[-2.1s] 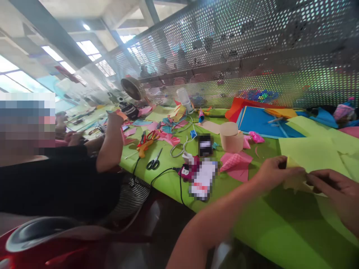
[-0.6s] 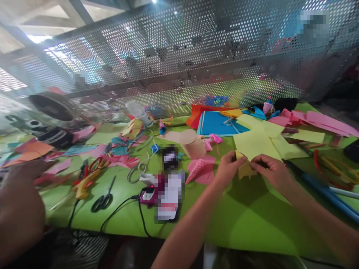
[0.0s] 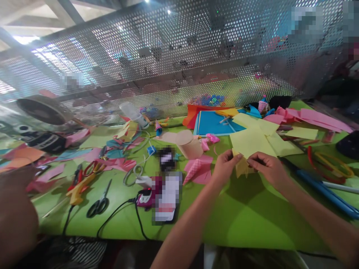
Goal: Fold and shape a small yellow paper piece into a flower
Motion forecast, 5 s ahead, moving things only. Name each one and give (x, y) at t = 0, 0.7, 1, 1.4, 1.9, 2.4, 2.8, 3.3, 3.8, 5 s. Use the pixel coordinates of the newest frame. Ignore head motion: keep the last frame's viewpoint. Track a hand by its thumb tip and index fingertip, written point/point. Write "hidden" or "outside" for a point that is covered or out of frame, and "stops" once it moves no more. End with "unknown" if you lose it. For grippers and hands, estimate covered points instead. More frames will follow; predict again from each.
small folded yellow paper piece: (242, 164) (248, 164) (248, 163) (243, 166) (242, 166) (244, 166) (245, 167) (252, 172) (247, 193) (246, 190)
orange pencil: hidden hidden hidden hidden hidden hidden (307, 134) (300, 175) (272, 192) (251, 197)
left hand: (245, 154)/(242, 157) (250, 160)/(243, 160) (248, 160)/(241, 158) (247, 159)/(240, 156) (242, 161)/(240, 155) (244, 160)/(240, 154) (245, 161)/(241, 154) (255, 178)/(247, 160) (248, 198)/(245, 180) (240, 199)/(245, 199)
right hand: (247, 160)/(248, 164) (251, 155)/(254, 162) (257, 151)/(254, 148) (306, 142)/(300, 144) unknown

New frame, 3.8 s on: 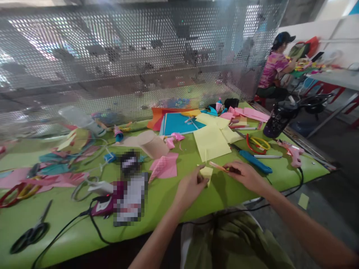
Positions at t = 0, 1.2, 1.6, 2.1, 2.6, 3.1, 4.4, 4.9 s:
orange pencil: (222, 168) (209, 176) (208, 175) (210, 183) (207, 178) (209, 174) stops
left hand: (206, 178)/(206, 165) (201, 180)/(205, 179) (203, 179)/(204, 177) (203, 171)/(200, 167) (202, 167)/(203, 161) (203, 172)/(202, 154) (199, 178)/(206, 175) (203, 179)/(207, 174)
right hand: (228, 171)/(224, 168) (214, 179)/(210, 178) (213, 177)/(210, 175) (217, 178)/(215, 180) (216, 175)/(211, 177) (216, 175)/(210, 178) (212, 178)/(210, 179) (212, 175)/(211, 177)

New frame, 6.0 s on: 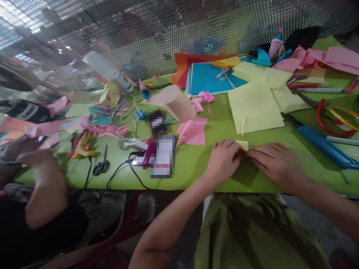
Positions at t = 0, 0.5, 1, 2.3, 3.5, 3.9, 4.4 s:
left hand: (240, 153)/(242, 154) (234, 156)/(238, 154) (235, 156)/(241, 150) (235, 154)/(243, 149) (236, 154)/(239, 154) (233, 153)/(239, 151) (230, 154)/(236, 150)
right hand: (253, 157)/(244, 154) (252, 153)/(246, 153) (250, 151)/(247, 152) (253, 154)/(248, 152) (246, 151)/(248, 152) (252, 152)/(247, 152) (249, 148)/(249, 152)

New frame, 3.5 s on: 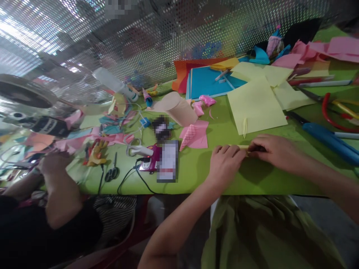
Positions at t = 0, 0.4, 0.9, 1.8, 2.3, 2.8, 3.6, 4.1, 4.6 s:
small folded yellow paper piece: (243, 149) (245, 149) (243, 150) (244, 151) (240, 151) (245, 147) (240, 132) (245, 137) (246, 137)
orange pencil: (250, 153) (252, 151) (250, 150) hidden hidden hidden (251, 125) (254, 132) (253, 135)
left hand: (239, 156)/(243, 155) (236, 155)/(242, 152) (233, 155)/(238, 151) (234, 153)/(238, 152) (229, 153)/(234, 149) (238, 152)/(238, 150) (245, 134)/(245, 141) (248, 141)/(250, 145) (249, 143)/(247, 143)
right hand: (250, 151)/(251, 153) (255, 153)/(250, 153) (251, 149)/(252, 153) (251, 151)/(251, 154) (248, 149)/(251, 153) (247, 148)/(250, 152) (253, 127)/(246, 124) (252, 128)/(254, 134) (251, 128)/(255, 137)

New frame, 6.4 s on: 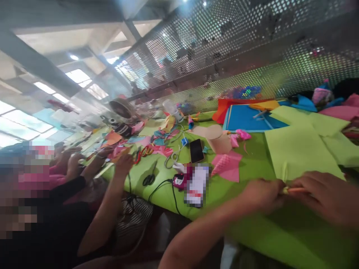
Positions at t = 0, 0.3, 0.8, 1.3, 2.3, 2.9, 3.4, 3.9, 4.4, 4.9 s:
small folded yellow paper piece: (285, 191) (285, 191) (288, 190) (277, 182) (281, 182) (282, 173) (283, 177) (282, 176) (281, 174) (283, 178)
orange pencil: (297, 191) (298, 190) (311, 187) (327, 165) (320, 161) stops
left hand: (288, 201)/(279, 190) (290, 198)/(277, 191) (290, 197)/(279, 189) (281, 188)/(270, 186) (288, 199)/(284, 174) (280, 180)/(274, 177) (279, 179)/(274, 175) (281, 180)/(279, 165) (282, 181)/(281, 170) (282, 180)/(282, 174)
right hand: (291, 193)/(292, 194) (290, 191)/(297, 194) (291, 185)/(298, 196) (348, 160)/(346, 165) (289, 187)/(290, 184) (303, 176)/(293, 172) (297, 182)/(291, 173) (288, 184)/(291, 185) (289, 181)/(291, 183) (290, 181)/(291, 181)

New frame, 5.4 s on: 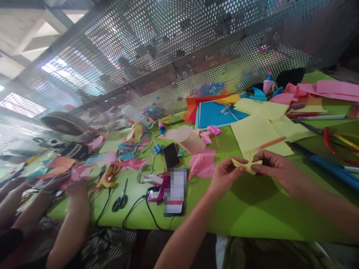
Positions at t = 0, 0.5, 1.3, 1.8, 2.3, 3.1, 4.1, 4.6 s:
left hand: (247, 167)/(246, 164) (247, 169)/(246, 162) (241, 162)/(242, 162) (236, 157)/(237, 156) (240, 161)/(240, 157) (244, 164)/(246, 161) (247, 166)/(249, 166) (251, 168)/(246, 165)

